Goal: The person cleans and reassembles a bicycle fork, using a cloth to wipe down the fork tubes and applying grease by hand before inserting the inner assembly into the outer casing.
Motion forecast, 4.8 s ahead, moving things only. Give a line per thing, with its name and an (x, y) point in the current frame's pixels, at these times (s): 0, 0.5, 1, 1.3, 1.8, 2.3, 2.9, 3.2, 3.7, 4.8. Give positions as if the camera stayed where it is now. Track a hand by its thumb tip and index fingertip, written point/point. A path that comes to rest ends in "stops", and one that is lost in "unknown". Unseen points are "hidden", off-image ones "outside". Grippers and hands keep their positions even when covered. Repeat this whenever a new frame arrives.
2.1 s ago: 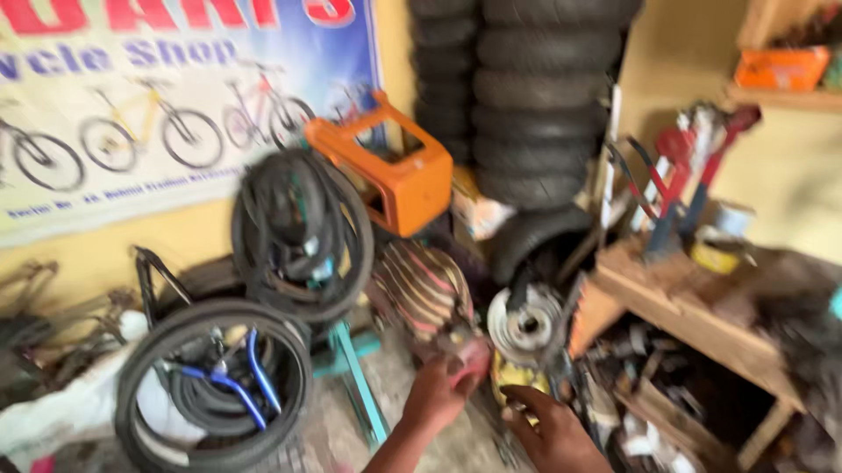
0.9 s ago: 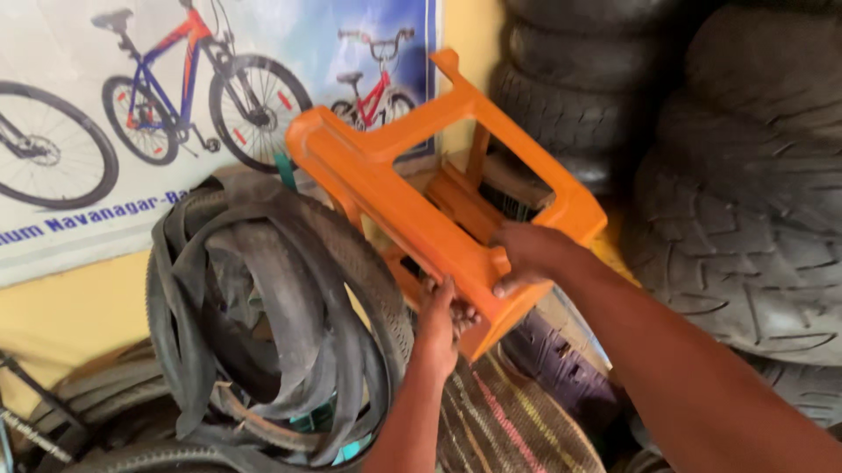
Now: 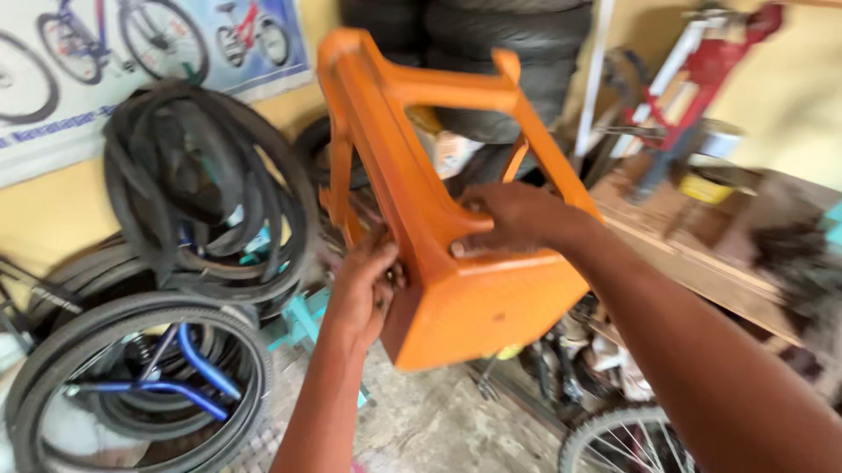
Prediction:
orange plastic stool: (454, 217) outside outside hidden hidden hidden outside hidden hidden hidden
left hand: (394, 248)/(399, 219) outside outside outside outside outside outside outside outside outside
right hand: (459, 255)/(468, 209) outside outside outside unknown

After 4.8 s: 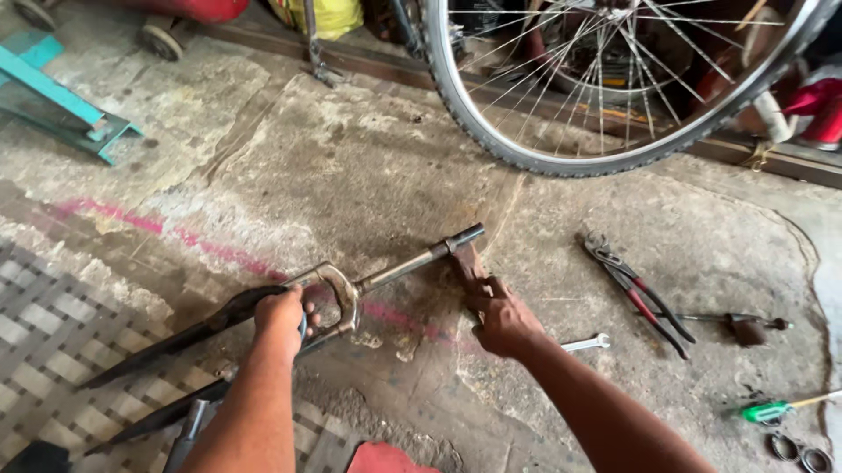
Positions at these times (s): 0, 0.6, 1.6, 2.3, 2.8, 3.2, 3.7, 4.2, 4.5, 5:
bicycle fork: (329, 300) (304, 300) (322, 296) (328, 296) (319, 304) (337, 292) (337, 293) (380, 285) (376, 293) (371, 295)
metal claw hammer: (698, 443) (698, 443) (467, 227) (480, 280) (510, 298) (516, 286) (548, 303) (636, 281) (598, 308) (569, 284)
reddish wooden block: (471, 273) (460, 284) (460, 284) (462, 256) (459, 258) (466, 247) (506, 254) (548, 299) stops
left hand: (300, 280)/(307, 293) (362, 227)/(299, 233) (286, 287)/(264, 303) (324, 297)/(317, 303) (318, 352)/(297, 357) (342, 338)/(318, 332) (335, 345)/(312, 333) (385, 339)/(348, 317) (384, 344)/(352, 331) (375, 345)/(357, 324)
right hand: (477, 321)/(461, 299) (665, 415)/(665, 376) (459, 236)/(476, 236) (453, 299)/(468, 277) (461, 296)/(469, 274) (472, 283)/(483, 270) (512, 296)/(522, 282) (597, 234)/(596, 227) (572, 272)/(576, 263) (564, 279)/(563, 266)

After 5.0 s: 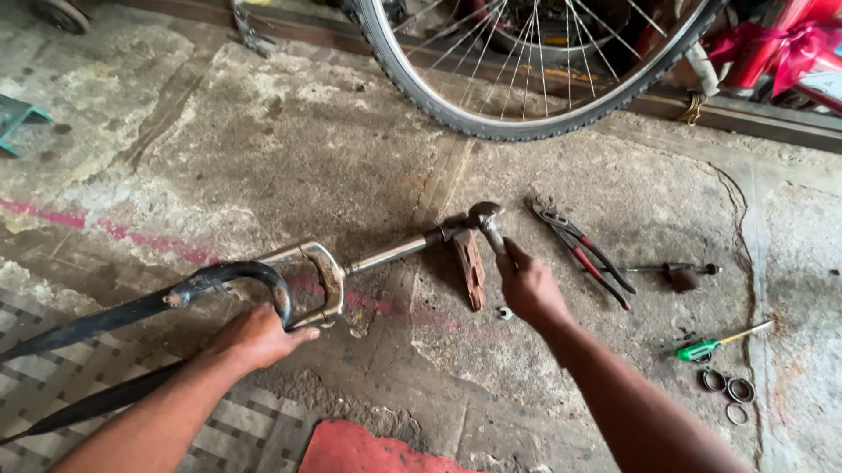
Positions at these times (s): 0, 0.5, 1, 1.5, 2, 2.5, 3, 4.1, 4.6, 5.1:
bicycle fork: (313, 281) (313, 280) (316, 278) (318, 277) (317, 273) (322, 282) (335, 271) (320, 296) stops
metal claw hammer: (507, 256) (521, 230) (523, 220) (516, 193) (513, 217) (512, 241) (578, 40) (515, 246) (546, 174) (518, 214)
left hand: (315, 333)/(297, 313) (315, 333)/(296, 314) (315, 317)/(295, 315) (319, 320)/(293, 320) (321, 327)/(304, 322) (331, 337)/(292, 318) (332, 318)/(311, 302) (264, 326)/(284, 277) (256, 319)/(280, 276) (262, 320)/(281, 272)
right hand: (506, 251)/(507, 237) (500, 226)/(503, 198) (517, 218)/(524, 198) (511, 200)/(510, 198) (519, 234)/(525, 223) (513, 256)/(516, 248) (567, 71)/(610, 68) (509, 250)/(512, 226) (538, 185)/(535, 184) (515, 224)/(516, 216)

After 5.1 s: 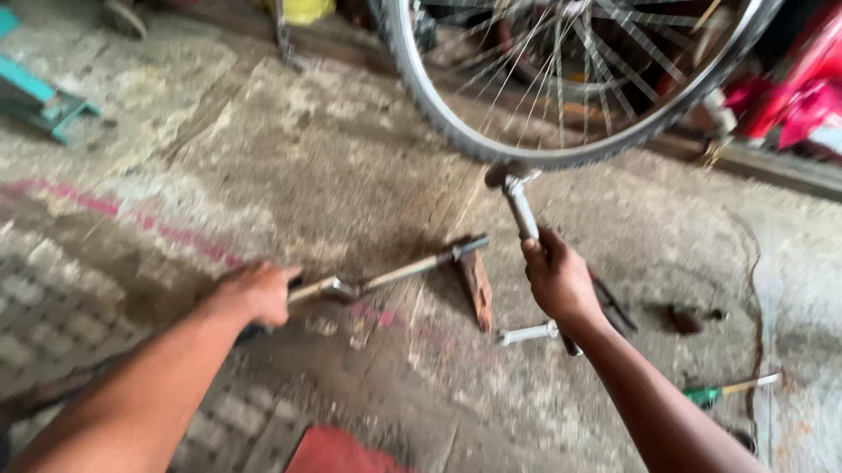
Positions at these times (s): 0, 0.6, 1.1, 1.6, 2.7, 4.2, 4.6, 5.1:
bicycle fork: (329, 289) (326, 293) (326, 286) (325, 277) (394, 142) (400, 156) (347, 113) (333, 91)
metal claw hammer: (531, 234) (549, 223) (511, 282) (561, 328) hidden hidden (557, 346) (557, 346)
left hand: (276, 309)/(299, 267) (275, 309)/(295, 265) (273, 313)/(294, 267) (295, 333)/(273, 295) (361, 235)/(360, 170) (372, 228)/(406, 171) (340, 168)/(354, 119) (333, 151)/(337, 95)
right hand: (528, 243)/(530, 236) (542, 235)/(544, 243) (511, 302)/(522, 300) (558, 313)/(571, 295) outside outside outside outside

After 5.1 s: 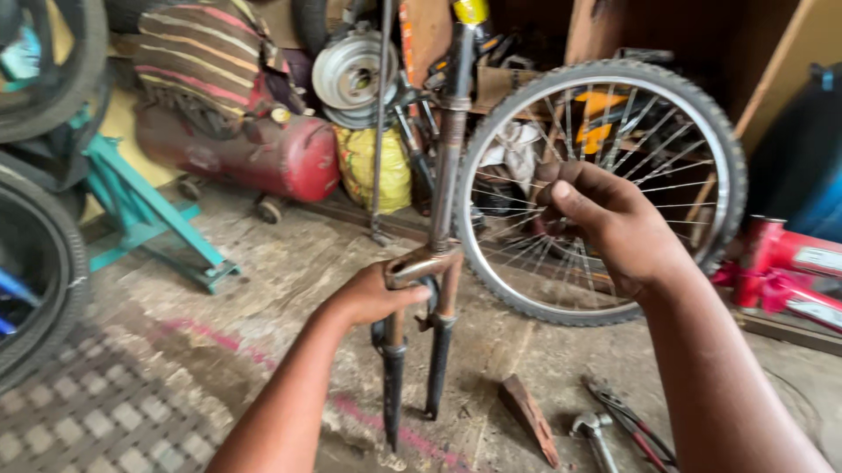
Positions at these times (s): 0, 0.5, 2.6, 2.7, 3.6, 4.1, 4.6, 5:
bicycle fork: (426, 265) (437, 269) hidden (401, 210) (361, 295) (398, 299) (411, 326) (409, 334)
large dark rag: outside outside outside outside (385, 368) outside stops
small dark cloth: hidden hidden hidden hidden (457, 430) (484, 438) (496, 389) (484, 446)
left hand: (424, 298)/(427, 267) (445, 289)/(446, 262) unknown
right hand: (557, 185)/(540, 188) (582, 186)/(569, 175) outside outside (473, 337)/(471, 311) (496, 433)/(492, 410) (467, 324)/(483, 268) (471, 350)/(449, 286)

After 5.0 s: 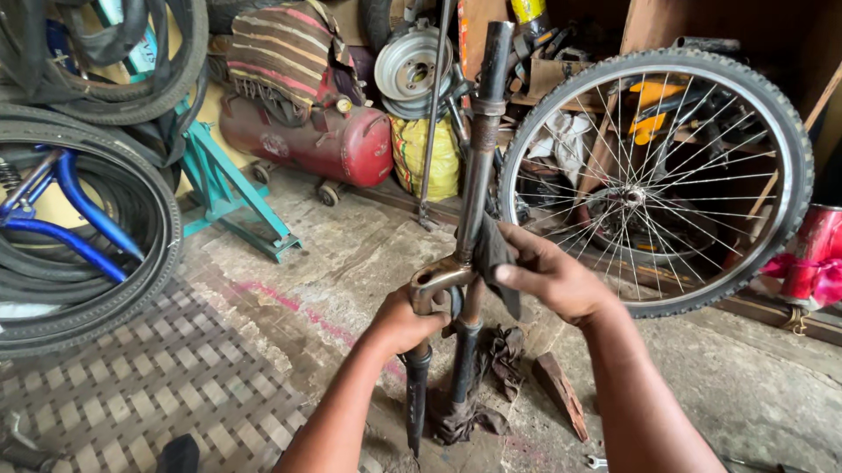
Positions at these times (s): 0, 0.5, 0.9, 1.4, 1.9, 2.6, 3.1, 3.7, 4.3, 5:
bicycle fork: (447, 276) (498, 274) (483, 292) (475, 281) (552, 299) (505, 283) (512, 289) (509, 279) (506, 293) (522, 296)
small dark cloth: (497, 263) (502, 257) (492, 291) (461, 258) (543, 280) (499, 273) (534, 257) (566, 268) (498, 283) (546, 261)
left hand: (447, 320)/(440, 299) (500, 347)/(459, 302) (455, 350)/(448, 274) (507, 353)/(438, 318) (529, 360)/(495, 283) (503, 324)/(472, 299) (528, 322)/(488, 284) (510, 327)/(486, 283) (508, 328)/(482, 278) (515, 344)/(503, 289)
right hand: (499, 267)/(485, 226) (481, 241)/(493, 235) (459, 281)/(469, 254) (443, 254)/(472, 236) (524, 275)/(527, 262) (475, 268)/(506, 249) (497, 255)/(525, 240) (541, 232)/(561, 217) (498, 308)/(491, 286) (533, 288)/(522, 240)

